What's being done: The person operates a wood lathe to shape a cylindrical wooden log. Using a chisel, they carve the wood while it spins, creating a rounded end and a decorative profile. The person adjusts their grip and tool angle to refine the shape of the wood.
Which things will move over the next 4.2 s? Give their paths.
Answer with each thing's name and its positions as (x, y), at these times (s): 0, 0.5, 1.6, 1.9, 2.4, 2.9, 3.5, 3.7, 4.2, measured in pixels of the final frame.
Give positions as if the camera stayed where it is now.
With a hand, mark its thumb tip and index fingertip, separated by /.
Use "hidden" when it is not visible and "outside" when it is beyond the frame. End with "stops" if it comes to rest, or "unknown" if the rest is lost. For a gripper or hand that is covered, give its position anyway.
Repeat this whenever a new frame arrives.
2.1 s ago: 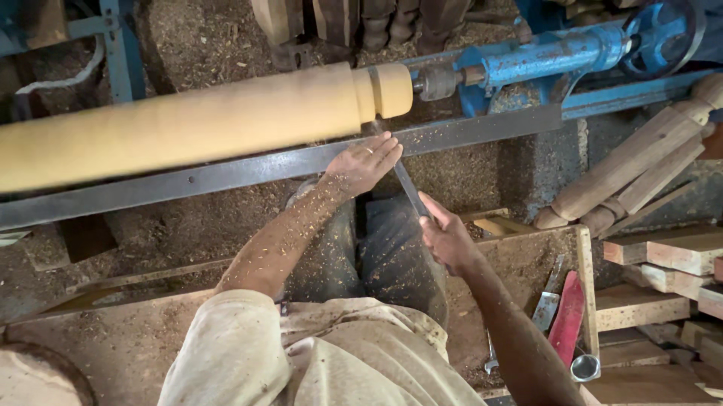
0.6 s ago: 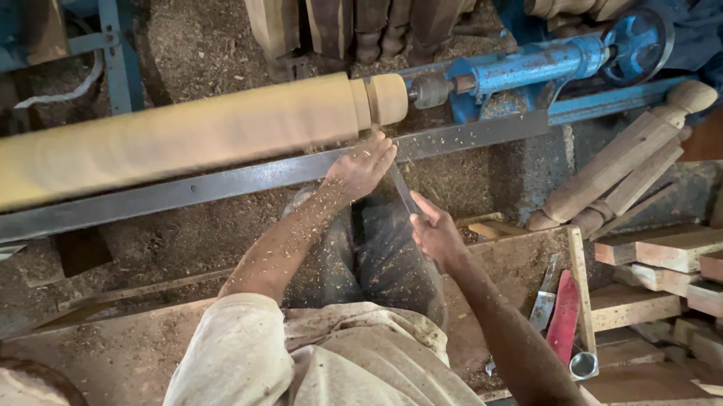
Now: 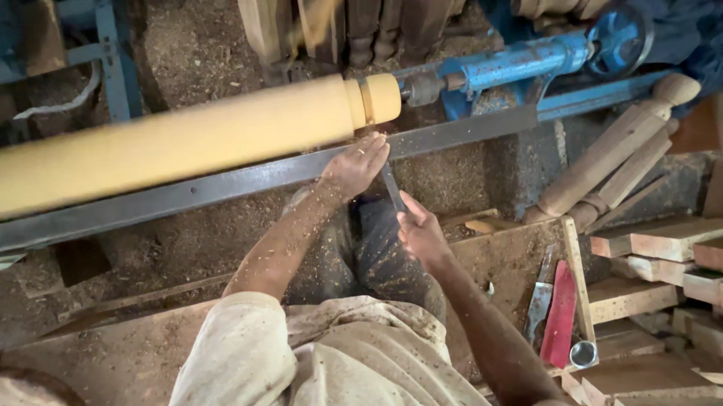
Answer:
flat steel chisel: (393, 188) (389, 193) (351, 226) (423, 170) (392, 190) (392, 188) stops
left hand: (376, 166)/(385, 147) (378, 166)/(389, 146) (400, 245)/(395, 217) (426, 194)/(427, 202) (379, 177)/(395, 161) (381, 173)/(390, 154) (375, 170)/(388, 154) (375, 169)/(388, 154) (377, 163)/(386, 150)
right hand: (398, 216)/(399, 194) (391, 217)/(395, 193) (405, 244)/(394, 223) (428, 227)/(442, 209) (401, 224)/(394, 216) (398, 216)/(397, 194) (397, 213)/(397, 192) stops

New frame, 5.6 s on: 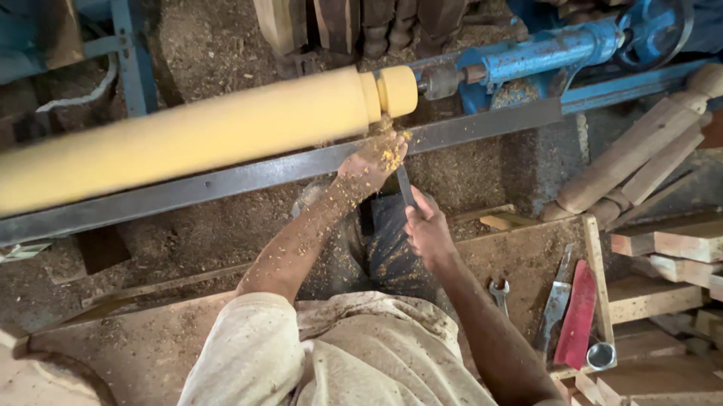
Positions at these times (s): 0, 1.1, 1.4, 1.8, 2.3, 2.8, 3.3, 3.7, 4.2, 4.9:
right hand: (408, 210)/(407, 188) (410, 205)/(414, 184) (411, 204)/(413, 183) (411, 204)/(413, 183) (409, 205)/(407, 182) (411, 204)/(411, 182) (413, 201)/(411, 178) (421, 207)/(418, 183) (418, 203)/(417, 180) (417, 197)/(419, 176)

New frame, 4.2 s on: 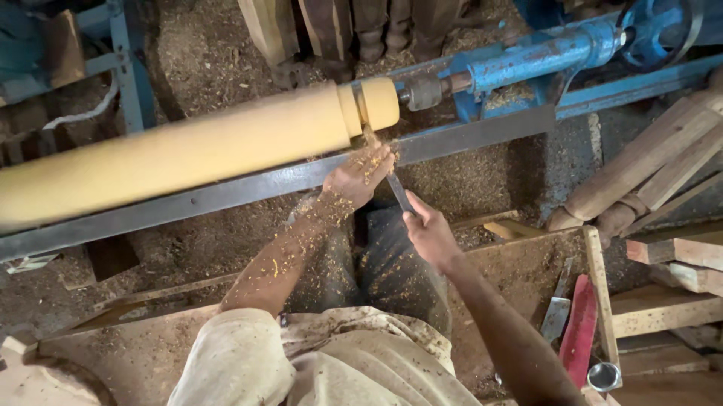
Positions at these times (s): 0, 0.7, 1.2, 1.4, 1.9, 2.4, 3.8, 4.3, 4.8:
right hand: (404, 216)/(404, 191) (403, 209)/(406, 187) (395, 225)/(402, 201) (399, 220)/(403, 197) (405, 226)/(409, 200) (386, 227)/(394, 202) (396, 225)/(402, 201) (396, 227)/(403, 201) (403, 222)/(407, 195)

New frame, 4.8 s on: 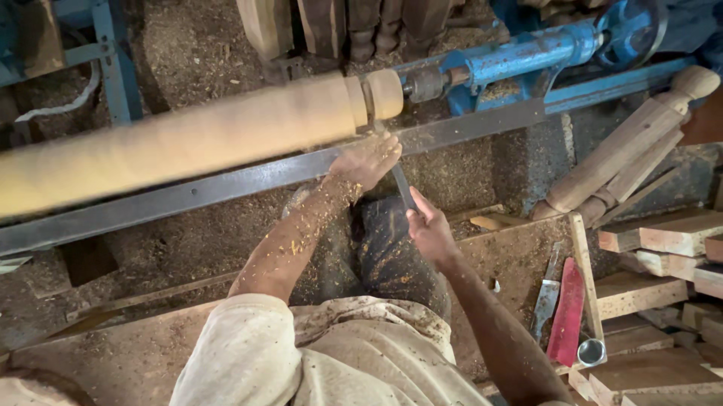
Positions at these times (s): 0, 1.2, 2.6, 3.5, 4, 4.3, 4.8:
flat steel chisel: (403, 186) (401, 187) (405, 187) (404, 189) (407, 189) (415, 187) (437, 173)
left hand: (389, 162)/(397, 146) (386, 165)/(395, 146) (389, 167)/(401, 151) (395, 170)/(404, 155) (392, 173)/(403, 157) (395, 173)/(404, 154) (410, 165)/(421, 145)
right hand: (408, 213)/(411, 188) (405, 215)/(408, 190) (409, 221)/(413, 195) (412, 225)/(415, 199) (414, 224)/(417, 198) (428, 219)/(427, 191) (462, 201)/(456, 178)

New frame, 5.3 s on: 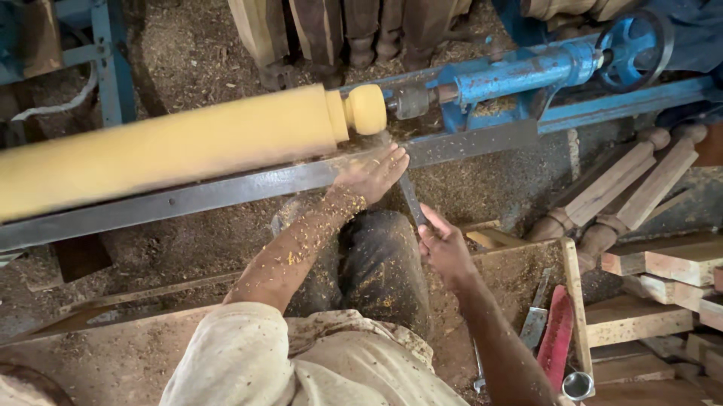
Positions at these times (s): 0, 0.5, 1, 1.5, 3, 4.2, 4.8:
flat steel chisel: (410, 196) (409, 192) (411, 191) (414, 192) (404, 191) (386, 201) (387, 201)
left hand: (391, 176)/(405, 156) (393, 171)/(406, 153) (396, 165)/(407, 148) (395, 173)/(405, 153) (393, 173)/(401, 147) (371, 182)/(380, 164) (369, 181)/(380, 163)
right hand: (421, 230)/(420, 205) (417, 226)/(417, 201) (417, 222)/(419, 197) (430, 225)/(429, 201) (409, 221)/(413, 196) (394, 235)/(395, 207) (395, 235)/(397, 207)

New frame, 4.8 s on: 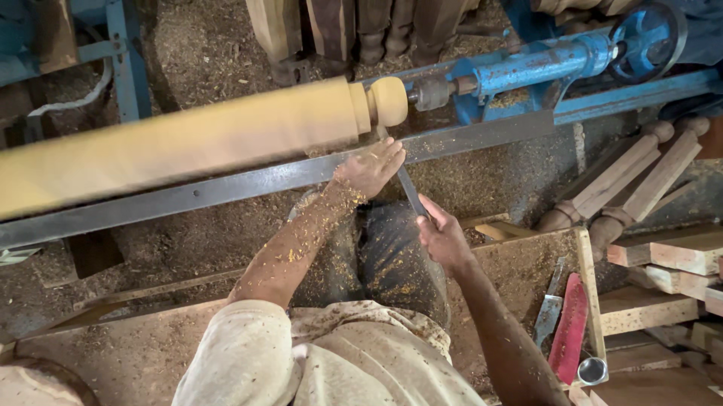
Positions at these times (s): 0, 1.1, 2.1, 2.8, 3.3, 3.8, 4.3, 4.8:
left hand: (391, 169)/(401, 151) (394, 166)/(401, 149) (391, 167)/(400, 150) (391, 168)/(401, 149) (377, 174)/(390, 153) (377, 165)/(389, 150) stops
right hand: (419, 221)/(419, 194) (418, 219)/(418, 193) (417, 219)/(417, 193) (421, 217)/(423, 192) (417, 220)/(416, 196) (408, 218)/(407, 196) stops

